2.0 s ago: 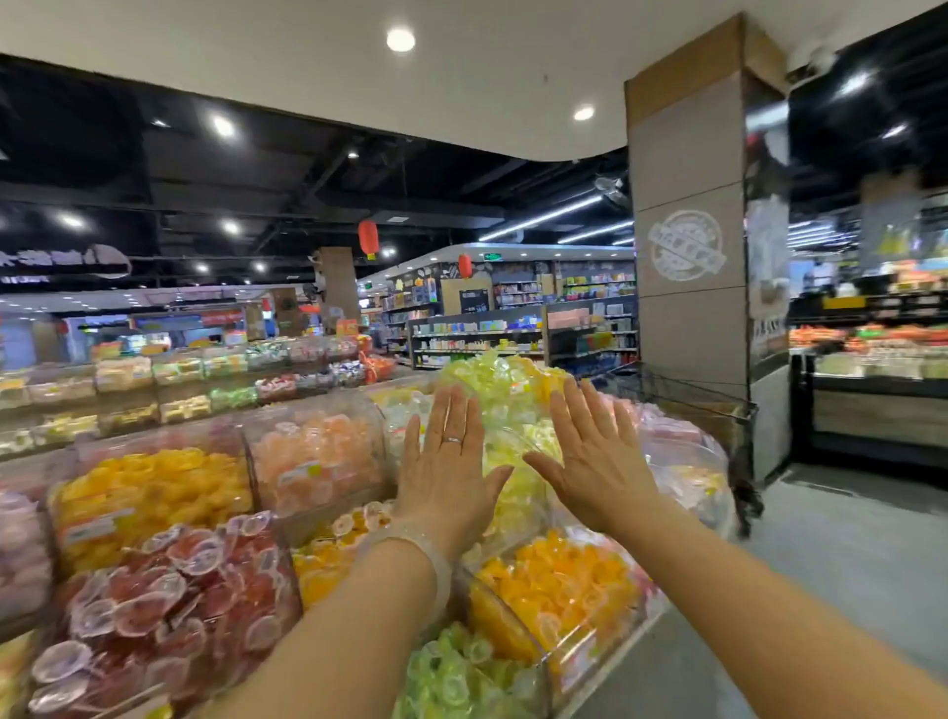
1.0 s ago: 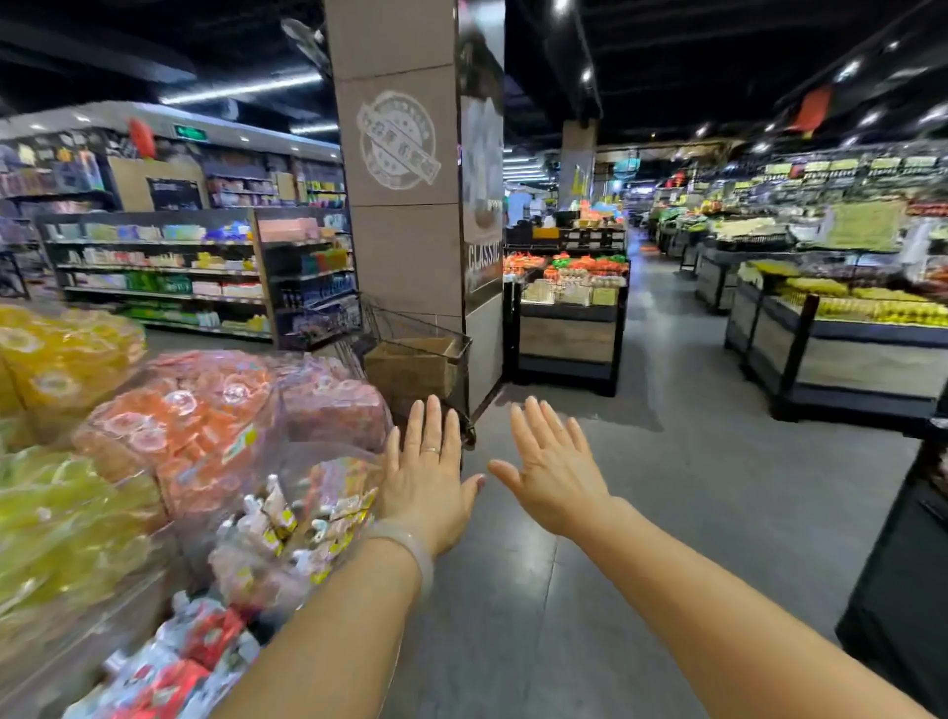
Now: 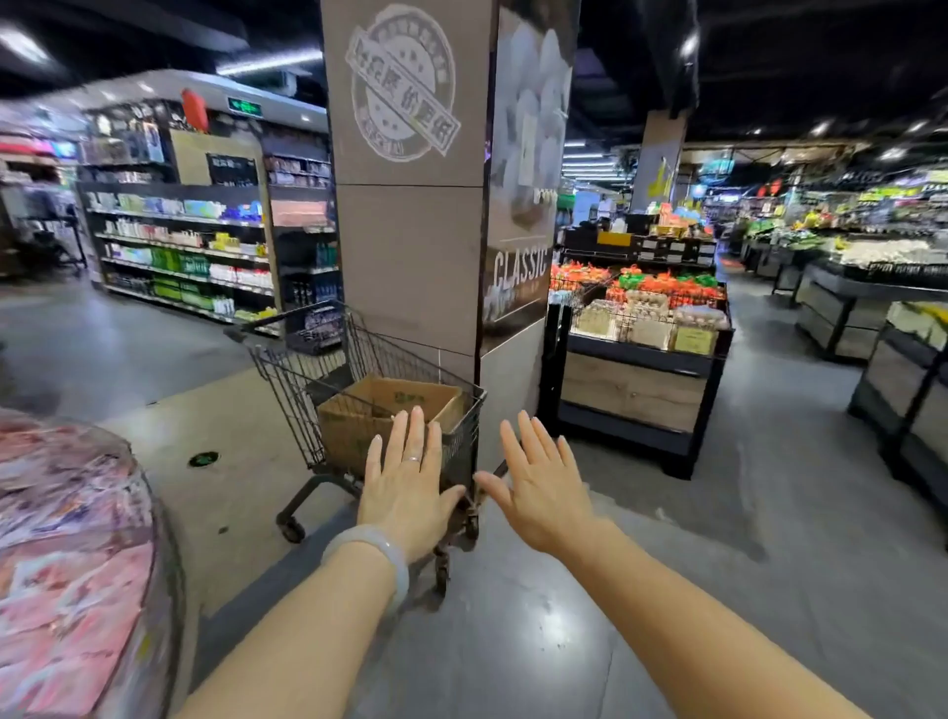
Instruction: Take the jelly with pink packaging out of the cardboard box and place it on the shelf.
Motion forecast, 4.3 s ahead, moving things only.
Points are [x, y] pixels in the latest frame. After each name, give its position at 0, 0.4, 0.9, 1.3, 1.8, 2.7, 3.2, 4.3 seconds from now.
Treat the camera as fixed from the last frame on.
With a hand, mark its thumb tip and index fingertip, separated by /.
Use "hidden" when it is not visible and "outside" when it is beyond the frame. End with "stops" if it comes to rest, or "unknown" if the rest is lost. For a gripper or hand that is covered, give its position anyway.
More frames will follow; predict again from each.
pink and white jelly pouch: hidden hidden hidden hidden [401, 376] [382, 427] [381, 441] [371, 380]
pink and white jelly pouch: hidden hidden hidden hidden [409, 373] [401, 421] [401, 429] [380, 370]
left hand: [463, 471]/[434, 408] [482, 354]/[459, 324] [448, 343]/[426, 328] [418, 343]/[398, 333] [407, 376]/[385, 372] [383, 426]/[379, 432] [388, 435]/[366, 447] [382, 377]/[367, 381]
right hand: [483, 470]/[502, 412] [503, 353]/[515, 329] [459, 335]/[459, 320] [423, 340]/[420, 330] [412, 370]/[409, 363] [400, 425]/[401, 414] [397, 433]/[401, 432] [383, 378]/[378, 373]

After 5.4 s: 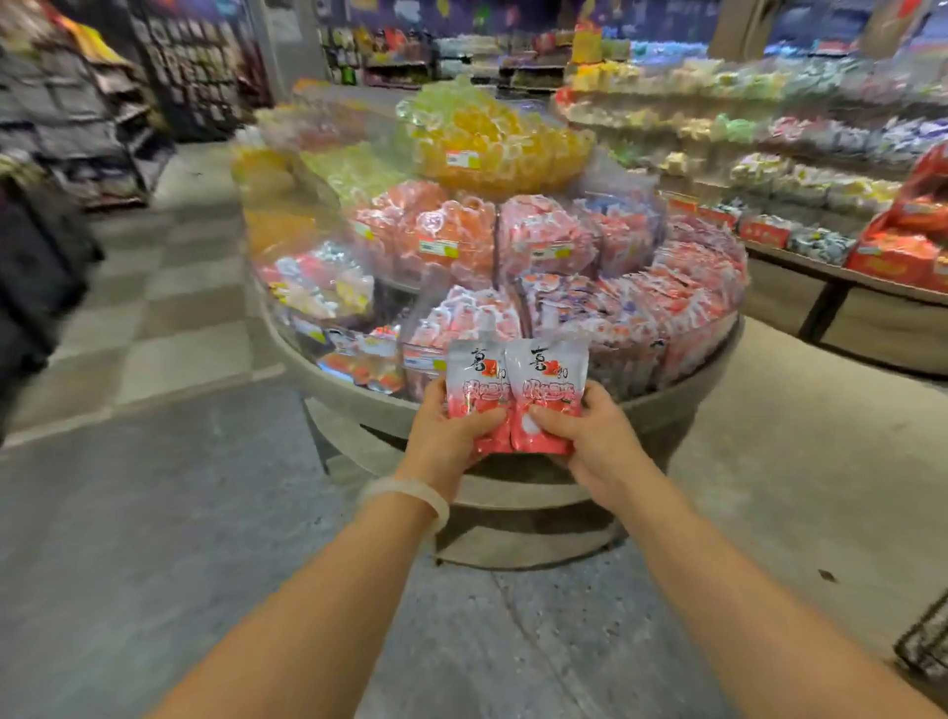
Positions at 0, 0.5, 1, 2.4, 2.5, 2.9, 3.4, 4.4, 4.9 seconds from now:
pink and white jelly pouch: [478, 393] [269, 343] [265, 274] [249, 189] [258, 188] [280, 198] [287, 215] [308, 245] [305, 241]
pink and white jelly pouch: [545, 393] [321, 334] [301, 263] [258, 178] [272, 182] [288, 220] [297, 235] [306, 246] [315, 260]
left hand: [505, 415]/[480, 372] [293, 357]/[276, 338] [285, 285]/[272, 271] [258, 199]/[256, 193] [269, 200]/[266, 192] [289, 210]/[290, 202] [292, 230]/[299, 223] [310, 256]/[320, 256] [306, 260]/[321, 248]
right hand: [526, 414]/[545, 381] [313, 359]/[320, 334] [297, 285]/[307, 267] [263, 198]/[270, 192] [276, 201]/[285, 196] [293, 240]/[302, 237] [306, 257]/[311, 253] [313, 268]/[322, 270] [320, 282]/[335, 281]

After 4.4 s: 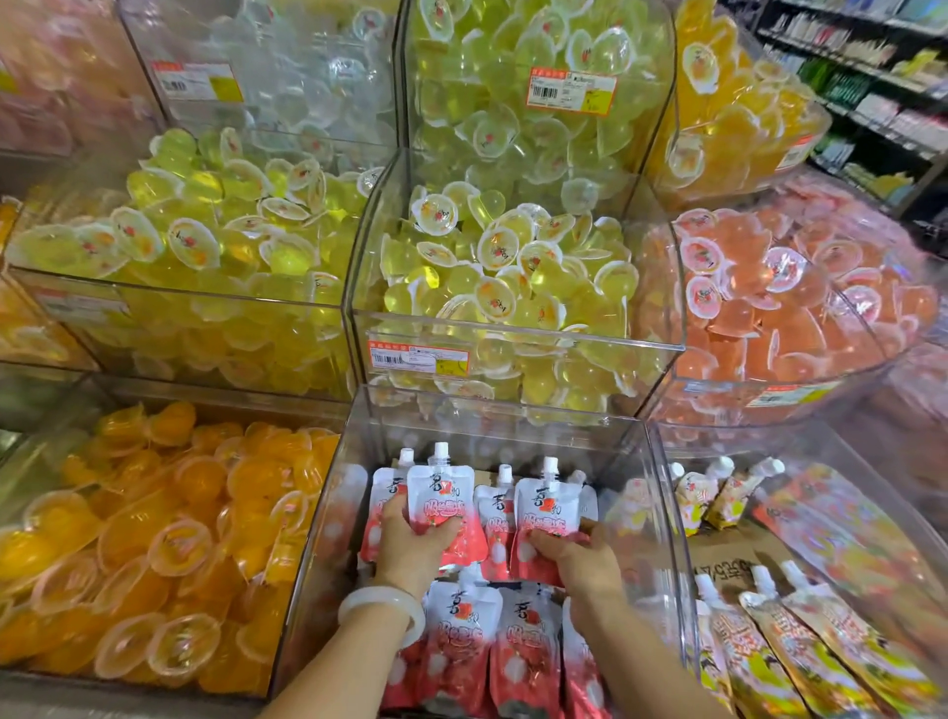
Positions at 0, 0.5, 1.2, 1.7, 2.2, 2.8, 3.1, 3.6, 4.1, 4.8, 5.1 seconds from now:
pink and white jelly pouch: [441, 508] [446, 508] [445, 515] [493, 522] [486, 525] [500, 527] [500, 527] [500, 527] hidden hidden hidden
left hand: [458, 523]/[429, 497] [472, 542]/[440, 481] [431, 520]/[416, 520] [453, 535]/[466, 490] [431, 536]/[461, 485] [501, 569]/[492, 500] [513, 517]/[497, 446] [842, 589]/[842, 452] outside outside outside
right hand: [531, 541]/[557, 526] [541, 548]/[563, 517] [455, 556]/[463, 560] [502, 544]/[510, 506] [479, 572]/[492, 514] [501, 577]/[531, 509] [533, 546]/[549, 474] [812, 597]/[850, 487] outside outside outside

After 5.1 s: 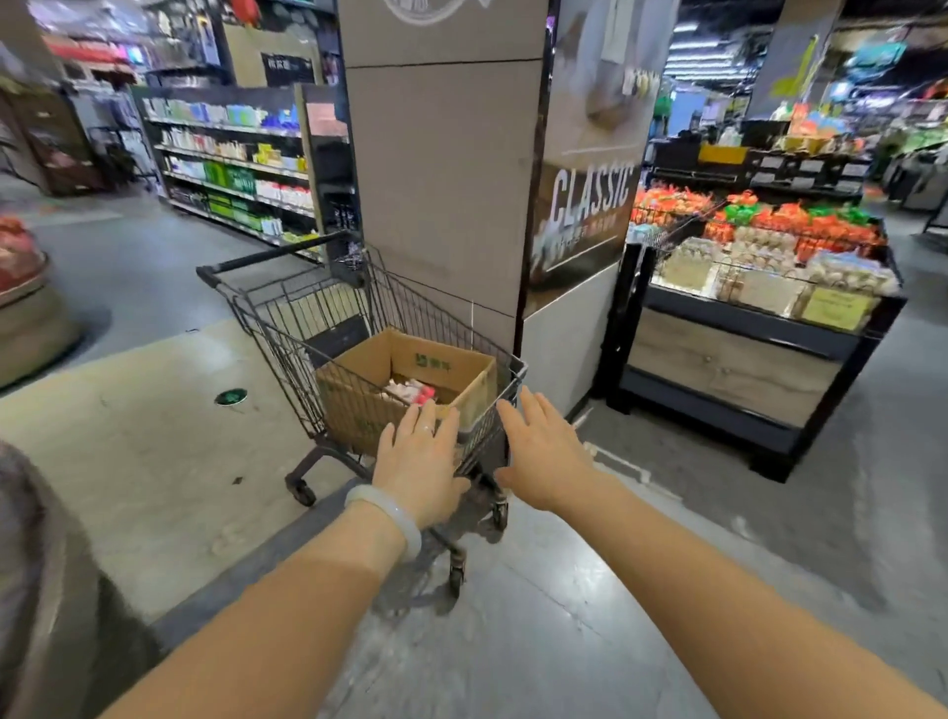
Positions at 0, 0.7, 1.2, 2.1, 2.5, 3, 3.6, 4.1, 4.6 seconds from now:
pink and white jelly pouch: hidden hidden hidden [401, 413] [402, 410] [380, 367] [331, 305] [274, 385] outside
pink and white jelly pouch: hidden [416, 389] [416, 389] [413, 403] [411, 399] [393, 353] [345, 291] [269, 362] outside
left hand: [472, 470]/[455, 396] [427, 308]/[407, 283] [406, 345]/[384, 342] [411, 417]/[393, 417] [414, 410]/[408, 416] [383, 363]/[385, 368] [347, 304]/[333, 303] [300, 376]/[271, 379] outside
right hand: [492, 466]/[499, 390] [456, 314]/[452, 286] [422, 345]/[415, 329] [416, 404]/[419, 395] [414, 402]/[419, 393] [395, 355]/[393, 354] [348, 291]/[341, 293] [275, 361]/[265, 365] outside

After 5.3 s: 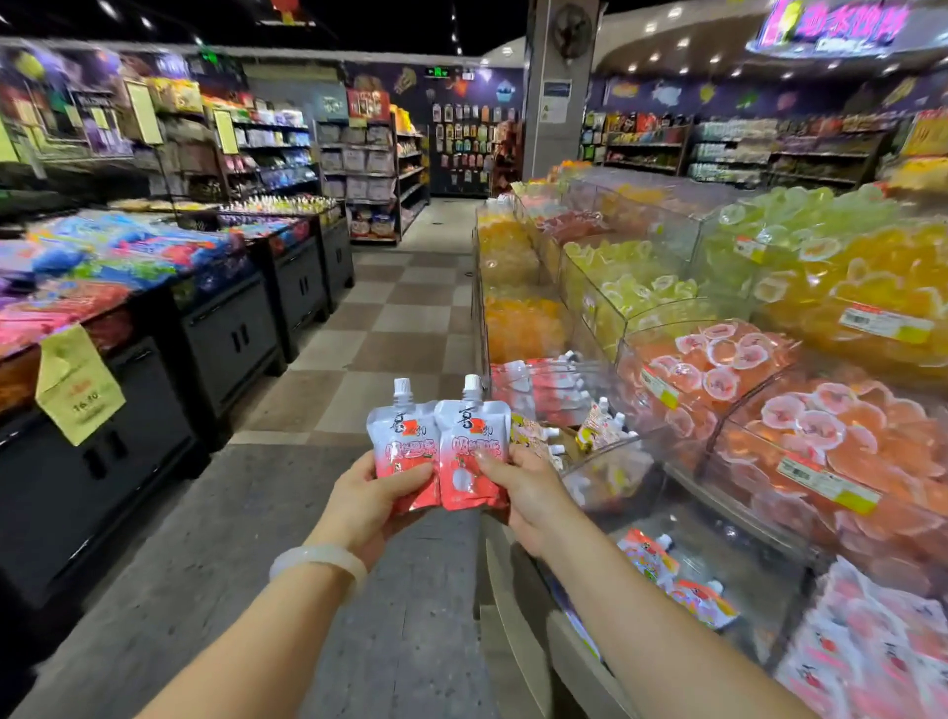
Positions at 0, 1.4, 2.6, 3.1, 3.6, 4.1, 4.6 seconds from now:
pink and white jelly pouch: [404, 449] [532, 302] [547, 364] [544, 358] [512, 353] [508, 356] [510, 361]
pink and white jelly pouch: [474, 449] [533, 288] [547, 359] [543, 346] stops
left hand: [434, 470]/[429, 449] [535, 316]/[538, 310] [533, 375]/[557, 368] [546, 359]/[555, 360] [516, 353]/[541, 354] [511, 349]/[536, 352] [506, 357]/[535, 357]
right hand: [469, 457]/[467, 447] [546, 312]/[545, 314] [554, 387]/[551, 387] [551, 375]/[550, 375] [516, 355]/[512, 353] [510, 361]/[504, 357] [510, 359]/[519, 358]

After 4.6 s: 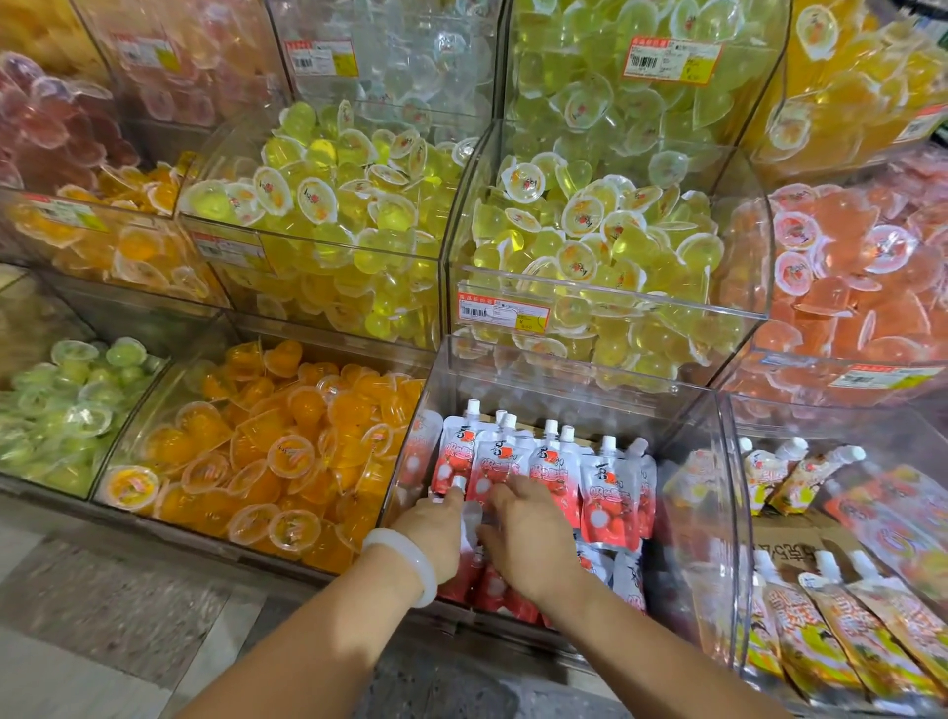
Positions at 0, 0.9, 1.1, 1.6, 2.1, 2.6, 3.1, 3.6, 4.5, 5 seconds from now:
pink and white jelly pouch: [464, 543] [466, 551] [468, 551] [462, 581] hidden hidden hidden hidden hidden hidden
left hand: [440, 544]/[459, 475] [453, 556]/[466, 472] [456, 559]/[469, 473] [512, 575]/[511, 461] [907, 656]/[919, 487] outside outside outside outside outside
right hand: [480, 545]/[486, 521] [512, 552]/[474, 490] [511, 551]/[475, 493] [526, 567]/[535, 465] [901, 623]/outside outside outside outside outside outside

